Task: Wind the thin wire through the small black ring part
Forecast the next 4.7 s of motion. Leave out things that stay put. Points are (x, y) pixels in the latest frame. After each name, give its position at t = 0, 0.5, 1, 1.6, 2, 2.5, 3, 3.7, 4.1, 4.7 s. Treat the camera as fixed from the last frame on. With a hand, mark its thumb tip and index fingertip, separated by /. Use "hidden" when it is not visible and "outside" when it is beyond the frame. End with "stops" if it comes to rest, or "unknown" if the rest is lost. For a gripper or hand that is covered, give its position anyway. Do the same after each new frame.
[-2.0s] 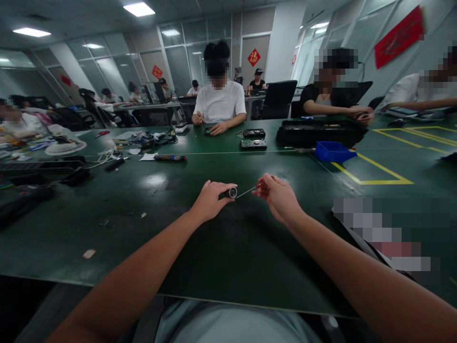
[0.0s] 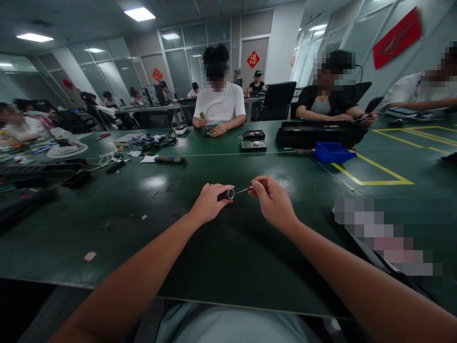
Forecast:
black tube with silver ring: (226, 194) (226, 195) (225, 194) (226, 194) (226, 195) (226, 196) (227, 197) (220, 183) (222, 186) (231, 198)
left hand: (231, 200)/(235, 189) (231, 200)/(234, 188) (230, 199)/(234, 187) (231, 200)/(234, 189) (230, 201)/(234, 189) (230, 201)/(235, 190) (231, 203)/(234, 192) (226, 187)/(227, 178) (233, 187)/(230, 189) (238, 201)/(237, 202)

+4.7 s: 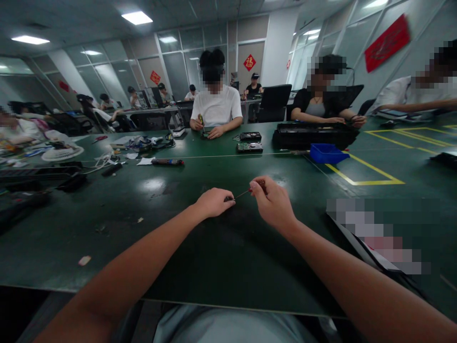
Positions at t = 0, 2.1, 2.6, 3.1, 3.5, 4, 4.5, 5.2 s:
black tube with silver ring: hidden hidden (40, 213) (160, 180) (231, 200) (226, 203) (222, 196) (222, 196)
right hand: (252, 183)/(250, 186) (248, 185)/(246, 189) (248, 186)/(246, 191) (249, 185)/(247, 189) (251, 183)/(249, 187) (248, 184)/(249, 196) (250, 182)/(248, 184) (244, 186)/(255, 201)

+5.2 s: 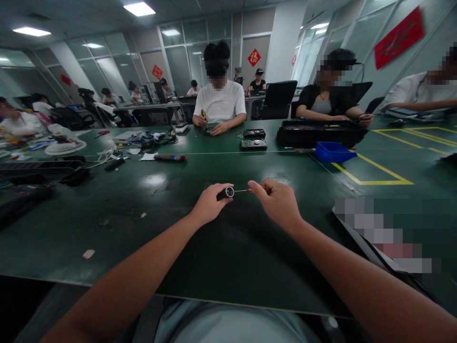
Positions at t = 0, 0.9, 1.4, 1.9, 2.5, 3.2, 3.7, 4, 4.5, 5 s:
thin red-handled screwdriver: (247, 191) (249, 188) (252, 189) (251, 186) (247, 190) (247, 191) (248, 187) (253, 187) (254, 183) (253, 182)
small round connector insert: hidden hidden hidden hidden hidden hidden hidden (233, 193) (238, 209) (238, 209)
left hand: (231, 199)/(234, 186) (231, 199)/(234, 186) (233, 200)/(236, 187) (233, 200)/(235, 186) (233, 201)/(235, 188) (232, 201)/(234, 187) (232, 200)/(234, 186) (234, 201)/(237, 187) (231, 197)/(232, 186) (239, 202)/(238, 198)
right hand: (250, 182)/(261, 199) (254, 184)/(251, 182) (263, 173)/(258, 181) (259, 176)/(255, 181) (250, 184)/(257, 193) (251, 187)/(247, 183) (255, 181)/(252, 183) (262, 173)/(259, 181) (266, 174)/(262, 177) (263, 176)/(260, 176)

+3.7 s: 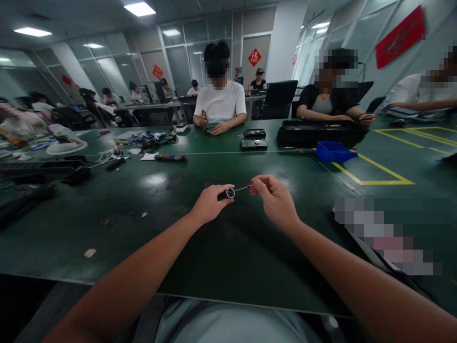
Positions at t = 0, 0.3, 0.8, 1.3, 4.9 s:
small round connector insert: hidden (233, 193) (239, 209) (239, 209) hidden
left hand: (232, 200)/(234, 186) (234, 200)/(238, 187) (231, 197)/(232, 185) (239, 202)/(238, 197) unknown
right hand: (255, 180)/(252, 183) (262, 173)/(259, 181) (266, 173)/(262, 176) (263, 175)/(260, 176) (261, 175)/(258, 177)

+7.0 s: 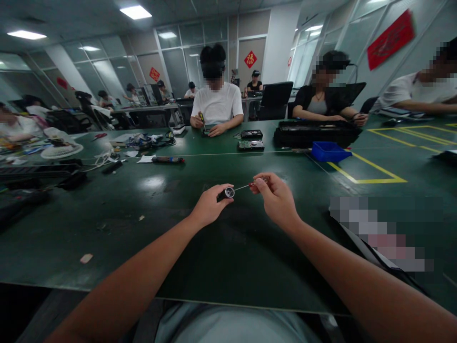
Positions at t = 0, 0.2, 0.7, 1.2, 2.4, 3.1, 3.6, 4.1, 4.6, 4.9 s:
right hand: (256, 179)/(253, 180) (256, 179)/(253, 181) (249, 183)/(258, 194) (251, 187)/(248, 185) (259, 176)/(255, 180) (248, 183)/(259, 195) (247, 188)/(248, 187) (251, 183)/(245, 185) (254, 184)/(247, 188) (255, 178)/(251, 182)

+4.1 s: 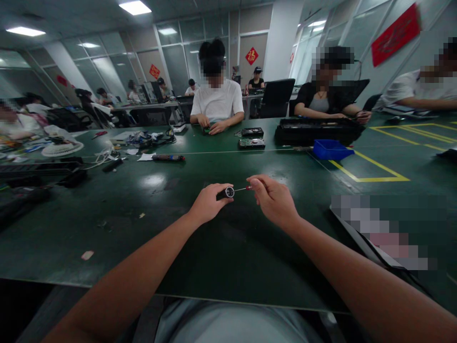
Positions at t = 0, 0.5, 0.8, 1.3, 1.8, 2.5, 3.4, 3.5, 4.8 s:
right hand: (251, 181)/(246, 183) (254, 182)/(247, 185) (256, 176)/(252, 180) (260, 172)/(257, 178) (259, 174)/(255, 179) (251, 178)/(264, 195) (253, 181)/(250, 179) (253, 179)/(251, 181) (260, 176)/(257, 181)

